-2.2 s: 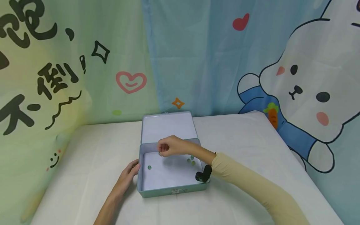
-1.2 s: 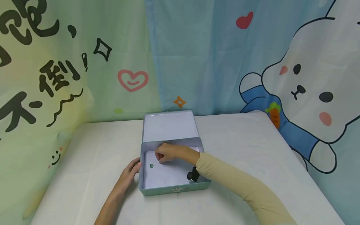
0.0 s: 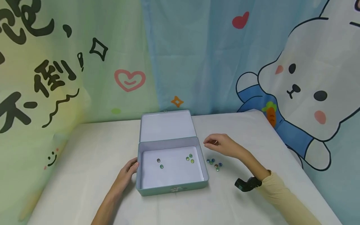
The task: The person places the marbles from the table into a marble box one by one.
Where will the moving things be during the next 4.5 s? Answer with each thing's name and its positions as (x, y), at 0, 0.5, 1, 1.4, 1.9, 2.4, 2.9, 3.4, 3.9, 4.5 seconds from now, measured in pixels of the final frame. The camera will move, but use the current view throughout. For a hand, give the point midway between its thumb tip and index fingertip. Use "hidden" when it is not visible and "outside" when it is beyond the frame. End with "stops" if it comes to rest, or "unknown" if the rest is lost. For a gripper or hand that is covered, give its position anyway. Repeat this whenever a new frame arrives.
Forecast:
blue glass marble: (220, 165) (220, 165) (220, 164) (220, 162) (220, 159) (216, 148) (199, 139) (168, 142) (151, 157) (150, 160)
right hand: (208, 144) (224, 162) (223, 163) (223, 162) (223, 159) (219, 148) (203, 139) (174, 143) (157, 156) (157, 159)

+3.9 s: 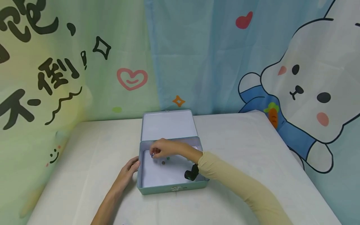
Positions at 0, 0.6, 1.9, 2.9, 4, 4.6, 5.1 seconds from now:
blue glass marble: (152, 156) (151, 159) (188, 163) stops
green glass marble: (218, 170) (218, 170) (218, 170) (218, 169) (218, 168) (203, 149) (167, 147)
right hand: (158, 156) (158, 158) (192, 141) (222, 168) (221, 166) (207, 149) (173, 148)

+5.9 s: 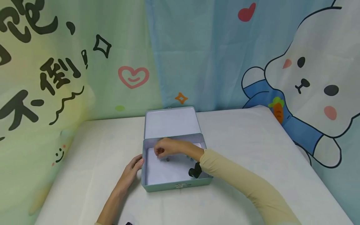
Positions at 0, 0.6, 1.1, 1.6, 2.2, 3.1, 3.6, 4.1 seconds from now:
green glass marble: (157, 155) (160, 156) (170, 157) stops
red glass marble: (220, 162) (220, 162) (220, 162) (220, 162) (219, 162) (220, 161) (221, 158) (206, 139)
right hand: (164, 156) (165, 156) (174, 145) (221, 151) (222, 162) (223, 162) (224, 157) (209, 140)

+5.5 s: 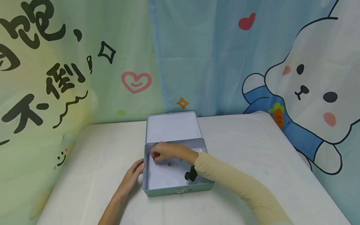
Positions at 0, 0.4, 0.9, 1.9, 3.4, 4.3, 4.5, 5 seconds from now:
red glass marble: (154, 159) (153, 163) (153, 162) (186, 161) stops
blue glass marble: (219, 162) (219, 162) (219, 162) (219, 162) (219, 162) (219, 153) (217, 147) (208, 139)
right hand: (159, 159) (158, 161) (158, 160) (198, 149) (222, 161) (223, 152) (221, 147) (211, 139)

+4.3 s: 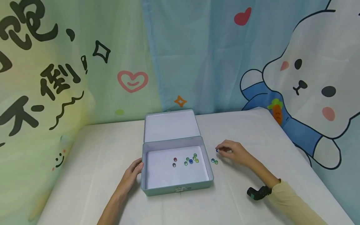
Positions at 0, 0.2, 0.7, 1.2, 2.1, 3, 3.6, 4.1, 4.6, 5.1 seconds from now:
blue glass marble: (217, 151) (215, 145) (205, 137) (172, 141) (157, 161) (158, 164) (182, 157) stops
right hand: (221, 149) (220, 145) (210, 137) (177, 142) (163, 161) (161, 159) (191, 145) (220, 155) (219, 161) (219, 161)

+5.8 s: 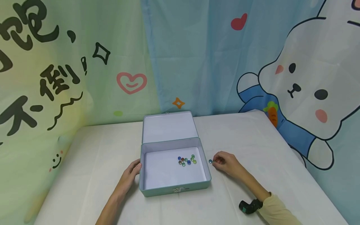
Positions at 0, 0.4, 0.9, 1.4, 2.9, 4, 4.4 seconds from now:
green glass marble: (214, 161) (214, 152) (207, 142) (177, 142) (151, 163) (155, 162) (155, 162)
right hand: (217, 161) (217, 151) (210, 142) (181, 143) (157, 161) (158, 152) (177, 152)

